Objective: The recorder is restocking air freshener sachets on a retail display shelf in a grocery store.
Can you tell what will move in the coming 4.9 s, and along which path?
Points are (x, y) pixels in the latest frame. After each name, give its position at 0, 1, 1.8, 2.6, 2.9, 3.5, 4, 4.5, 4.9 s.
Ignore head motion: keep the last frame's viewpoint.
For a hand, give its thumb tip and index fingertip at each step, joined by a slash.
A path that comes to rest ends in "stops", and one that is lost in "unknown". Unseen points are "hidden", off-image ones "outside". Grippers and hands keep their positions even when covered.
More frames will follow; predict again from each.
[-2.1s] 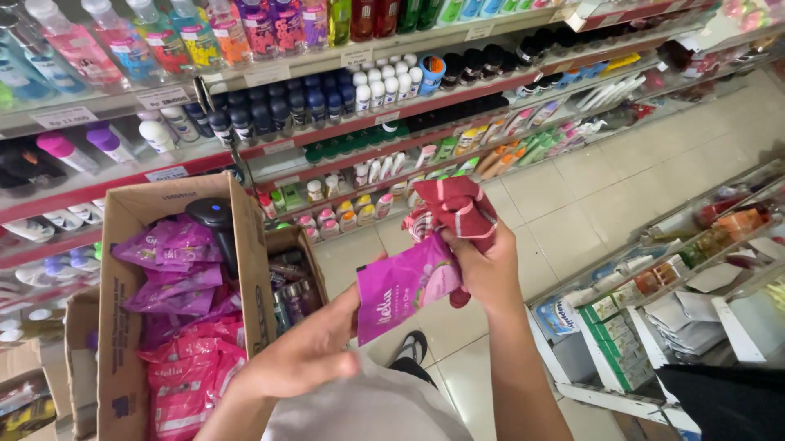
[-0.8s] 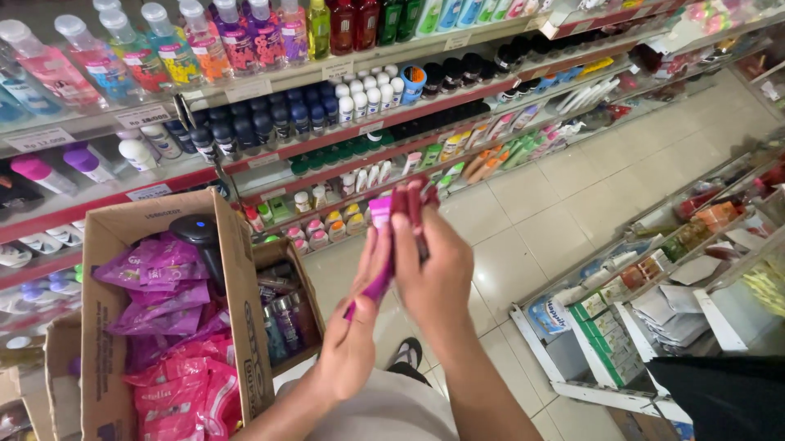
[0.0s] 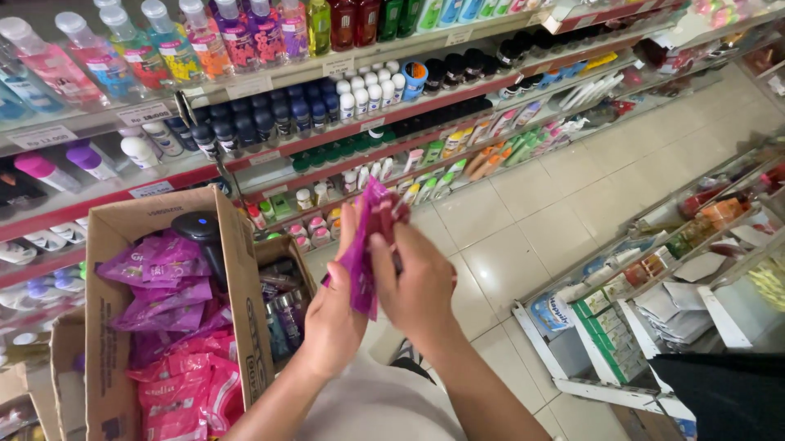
purple Stella air freshener sachet: (359, 251) (389, 255) (393, 268) (420, 272) (436, 269) (470, 240) (507, 248) (524, 248) (558, 263)
red plaid cloth: (390, 220) (423, 198) (473, 219) (453, 209) (481, 205) (529, 219) (540, 233) (559, 244) (575, 249)
left hand: (332, 257)/(347, 204) (341, 273)/(383, 235) (322, 280)/(363, 230) (349, 259)/(376, 217) (361, 251)/(377, 208) (416, 232)/(435, 200) (499, 233)/(499, 222) (528, 235)/(529, 221) (558, 250)/(562, 236)
right hand: (369, 243)/(380, 250) (415, 225)/(424, 202) (506, 209)/(488, 197) (484, 231)/(437, 236) (501, 242)/(476, 238) (522, 239)/(532, 221) (532, 275)/(537, 237) (544, 281)/(548, 256) (548, 291)/(554, 264)

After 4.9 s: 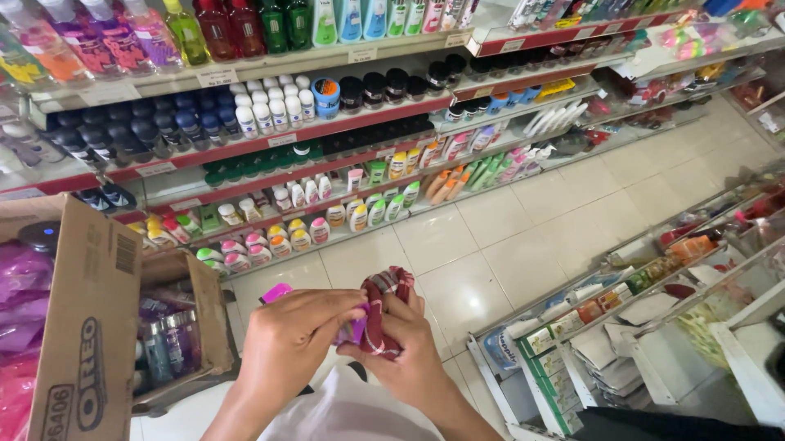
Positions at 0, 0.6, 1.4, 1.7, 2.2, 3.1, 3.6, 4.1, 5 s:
purple Stella air freshener sachet: (351, 326) (312, 322) (345, 328) (341, 322) (346, 320) (319, 294) (345, 369) (361, 379) (387, 396)
red plaid cloth: (384, 307) (361, 290) (385, 283) (389, 290) (392, 291) (395, 318) (401, 282) (340, 286) (332, 325)
left hand: (345, 312)/(352, 295) (333, 309)/(337, 303) (347, 300)/(348, 288) (347, 298)/(347, 285) (349, 291)/(350, 282) (302, 293)/(302, 283) (343, 361)/(350, 354) (365, 348)/(370, 304) (358, 319)/(368, 301)
right hand: (343, 357)/(354, 325) (365, 321)/(365, 284) (370, 309)/(370, 295) (372, 314)/(370, 300) (369, 308)/(372, 292) (467, 281)/(428, 267) (420, 264)/(404, 247) (344, 356)/(333, 338) (393, 331)/(399, 336)

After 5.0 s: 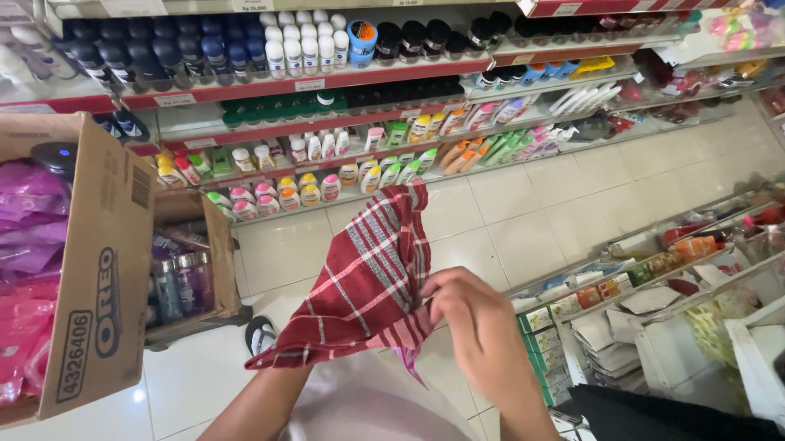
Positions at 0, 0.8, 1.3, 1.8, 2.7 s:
purple Stella air freshener sachet: (408, 359) (410, 352) (415, 335) (404, 329) (328, 334)
red plaid cloth: (362, 284) (346, 261) (358, 275) (364, 272) (349, 235)
left hand: (385, 281)/(395, 263) (396, 288)/(402, 268) (389, 304)/(397, 271) (398, 318)/(404, 296) (331, 297)/(336, 302)
right hand: (434, 297)/(437, 302) (384, 371)/(373, 307) (415, 324)/(413, 309) (396, 241)/(402, 236) (406, 293)/(402, 242)

